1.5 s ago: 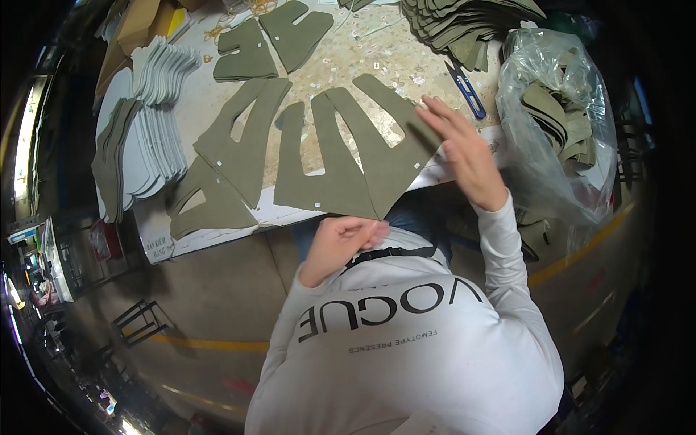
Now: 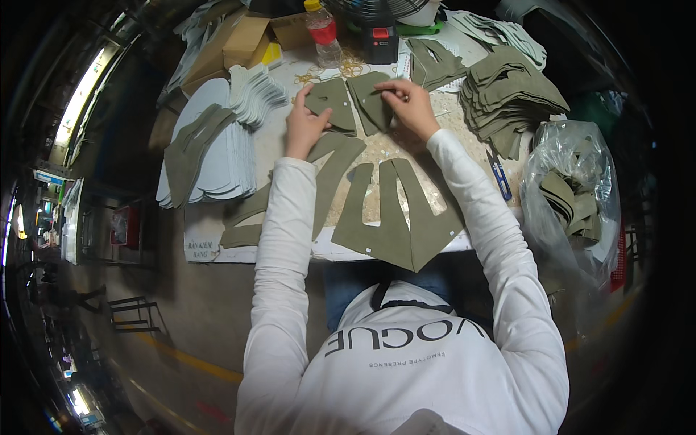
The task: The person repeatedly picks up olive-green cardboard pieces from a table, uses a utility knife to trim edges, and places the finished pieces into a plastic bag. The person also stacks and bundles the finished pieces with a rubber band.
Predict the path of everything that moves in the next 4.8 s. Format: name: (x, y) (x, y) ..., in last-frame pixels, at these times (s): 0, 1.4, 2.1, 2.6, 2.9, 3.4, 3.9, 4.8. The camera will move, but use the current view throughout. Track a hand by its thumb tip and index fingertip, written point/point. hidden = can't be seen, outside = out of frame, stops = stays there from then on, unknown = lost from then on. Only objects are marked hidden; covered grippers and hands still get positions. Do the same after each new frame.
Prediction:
large olive forked piece: (383, 237) (383, 237) (383, 237) (383, 237) (385, 191) (354, 222) (400, 225) (353, 249)
large olive forked piece: (430, 231) (430, 231) (430, 231) (430, 231) (437, 201) (458, 211) (481, 214) (398, 218)
small olive notched piece: (334, 105) (257, 249) (359, 229) (365, 225) (372, 236) (339, 227) (398, 206) (341, 233)
small olive notched piece: (370, 101) (395, 236) (429, 228) (433, 229) (432, 230) (477, 215) (497, 208) (422, 216)
left hand: (331, 108)/(312, 84) (230, 243)/(225, 224) (408, 246)/(408, 221) (407, 254)/(406, 229) (352, 247)/(333, 224) (319, 225)/(310, 217) (386, 202)/(390, 154) (330, 252)/(326, 232)
right hand: (382, 95)/(379, 75) (415, 247)/(403, 227) (457, 210)/(453, 190) (460, 213)/(465, 188) (461, 213)/(474, 192) (486, 209)/(509, 179) (506, 199)/(509, 172) (438, 213)/(434, 184)

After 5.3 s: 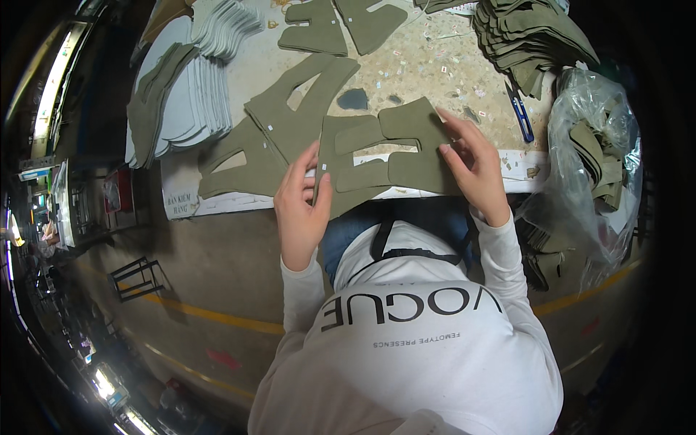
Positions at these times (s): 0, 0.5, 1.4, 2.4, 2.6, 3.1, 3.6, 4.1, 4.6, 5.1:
large olive forked piece: (348, 185) (376, 172) hidden hidden hidden hidden hidden hidden hidden hidden
large olive forked piece: (400, 150) (505, 96) (523, 83) (538, 8) (538, 8) (538, 8) (538, 8) (538, 8) hidden hidden
small olive notched piece: (335, 169) (359, 146) hidden hidden hidden hidden hidden hidden hidden hidden
large olive forked piece: (285, 120) (285, 120) (285, 120) (285, 120) (285, 120) (289, 115) (377, 140) (417, 132) stops
left hand: (325, 178)/(320, 150) (355, 170)/(356, 137) (384, 159)/(390, 142) (288, 148)/(267, 135) (288, 140)/(266, 135) (282, 132)/(271, 117) (374, 161)/(345, 101) (354, 149)/(336, 109) (288, 199)/(281, 179) (266, 188)/(266, 180)
right hand: (445, 148)/(438, 116) (475, 125)/(460, 84) (549, 79)/(520, 54) (570, 143)/(557, 106) (465, 172)/(449, 148) (384, 185)/(368, 173) (444, 103)/(367, 101) (513, 103)/(513, 76) (447, 125)/(436, 113) (457, 146)/(448, 133)

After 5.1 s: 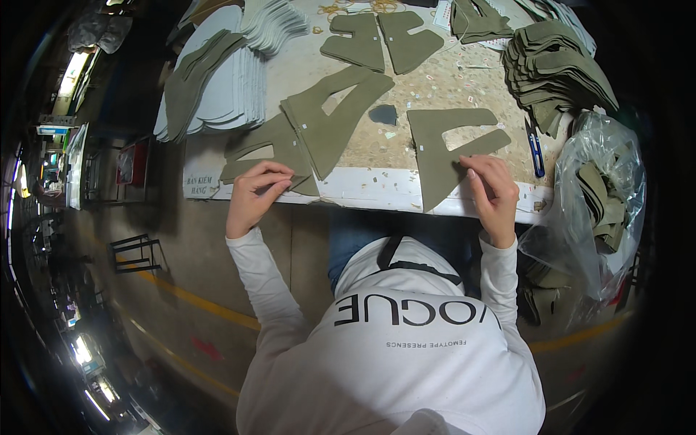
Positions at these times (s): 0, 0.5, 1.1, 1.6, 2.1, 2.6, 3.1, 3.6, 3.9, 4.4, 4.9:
large olive forked piece: (285, 152) (244, 142) (390, 155) (393, 163) (394, 157) (371, 169) (365, 171) (386, 186) (383, 184) (395, 169) (395, 169)
left hand: (288, 184)/(289, 176) (216, 148)/(218, 144) (398, 206)/(403, 200) (360, 206)/(360, 196) (375, 204)/(352, 164) (358, 208)/(359, 190) (357, 206)/(358, 193) (363, 188)/(363, 186) (364, 183)/(368, 182) (359, 187)/(363, 186) (280, 62)/(285, 62)
right hand: (472, 172)/(466, 159) (441, 213)/(440, 178) (437, 199)/(437, 184) (436, 215)/(431, 199) (397, 211)/(378, 190) (377, 171)/(375, 155) (367, 172)/(375, 162) (369, 168)/(371, 165) (367, 166)/(373, 164) (369, 170)/(372, 164) (469, 57)/(460, 50)

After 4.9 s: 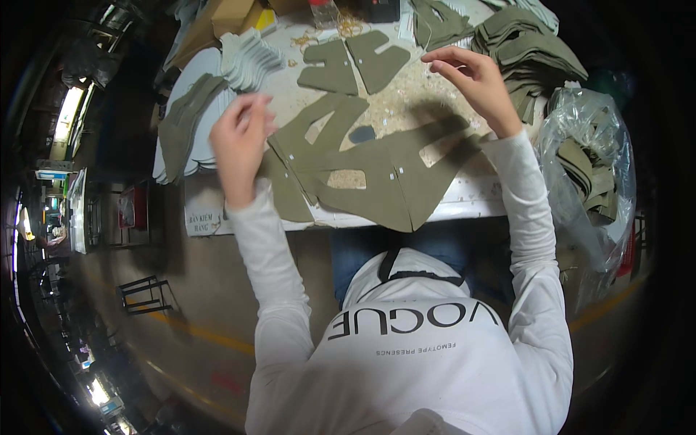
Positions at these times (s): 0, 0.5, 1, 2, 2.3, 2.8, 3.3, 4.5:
left hand: (260, 101)/(265, 99) (380, 46)/(377, 41) (405, 39)/(405, 41) (400, 36)/(403, 31) (334, 73)/(342, 63) (288, 227)/(289, 220) (330, 194)/(314, 191) (316, 70)/(303, 65)
right hand: (432, 65)/(423, 60) (425, 23)/(416, 18) (414, 33)/(411, 30) (409, 27)/(413, 27) (413, 16)/(414, 17) (359, 110)/(357, 109) (357, 197)/(358, 194) (399, 50)/(403, 45)

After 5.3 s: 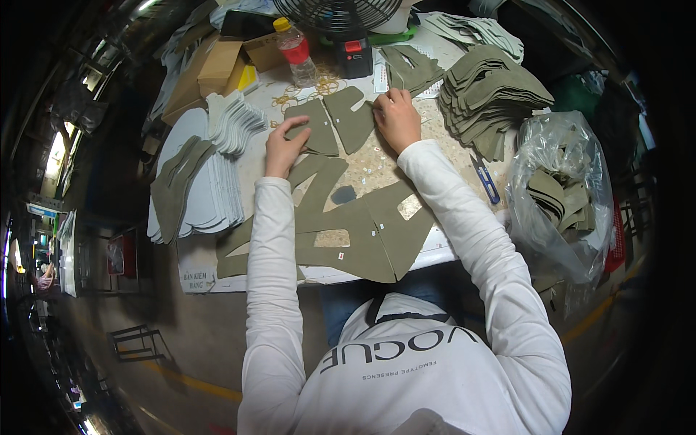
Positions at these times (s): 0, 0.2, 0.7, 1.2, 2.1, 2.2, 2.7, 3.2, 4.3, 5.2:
large olive forked piece: (398, 225) (398, 225) (398, 225) (398, 225) (398, 225) (398, 225) (408, 200) (419, 201) (378, 248) (444, 105)
large olive forked piece: (362, 239) (362, 239) (362, 239) (362, 239) (362, 239) (362, 239) (327, 251) (347, 256) hidden hidden
small olive notched piece: (314, 128) (314, 125) (274, 197) (332, 212) (361, 244) (360, 243) (359, 246) (377, 249) hidden hidden
small olive notched piece: (349, 119) (348, 119) (420, 139) (406, 185) (399, 231) (399, 230) (388, 211) (425, 217) hidden hidden
left hand: (309, 130)/(305, 119) (315, 131)/(315, 121) (248, 188)/(257, 167) (326, 235)/(313, 204) (367, 275)/(362, 251) (367, 275)/(363, 256) (365, 277)/(376, 290) (391, 277)/(403, 280) (385, 281)/(401, 277) (332, 240)/(333, 228)
right hand: (374, 111)/(377, 102) (369, 113)/(371, 94) (431, 105)/(415, 90) (425, 207)/(426, 173) (414, 258)/(408, 228) (414, 257)/(411, 229) (387, 249)/(385, 217) (426, 204)/(422, 182) (396, 256)/(388, 229) (455, 94)/(458, 66)

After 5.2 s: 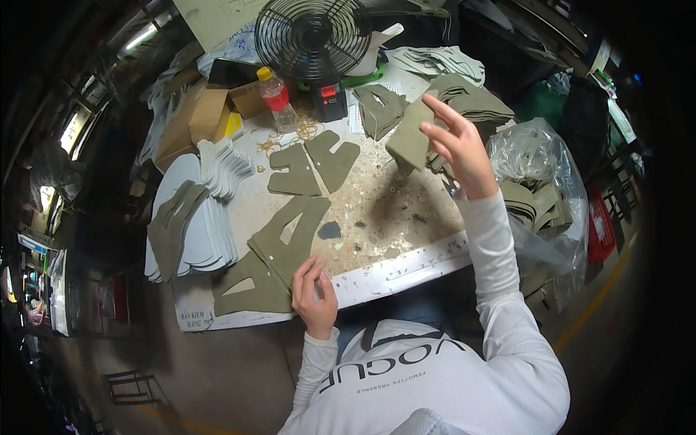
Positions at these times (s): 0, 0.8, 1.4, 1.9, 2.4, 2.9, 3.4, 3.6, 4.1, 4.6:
large olive forked piece: (411, 138) (376, 107) stops
large olive forked piece: (283, 248) (283, 248) (283, 248) (283, 248) (283, 248) (284, 251) (283, 253) (283, 251) (284, 252) (304, 249)
left hand: (322, 273)/(321, 262) (317, 274)/(319, 265) (277, 262)/(263, 261) (279, 254)/(261, 253) (274, 248)/(256, 246) (271, 248)/(261, 246) (272, 252)/(259, 248) (276, 252)/(262, 249) (273, 247)/(258, 241) (304, 260)/(277, 231)
right hand: (420, 126)/(422, 100) (380, 117)/(395, 96) (370, 227)/(362, 214) (373, 260)/(365, 247) (372, 261)/(364, 248) (372, 265)/(363, 250) (373, 265)/(364, 249) (372, 265)/(364, 249) (372, 265)/(364, 250) (347, 286)/(323, 278)

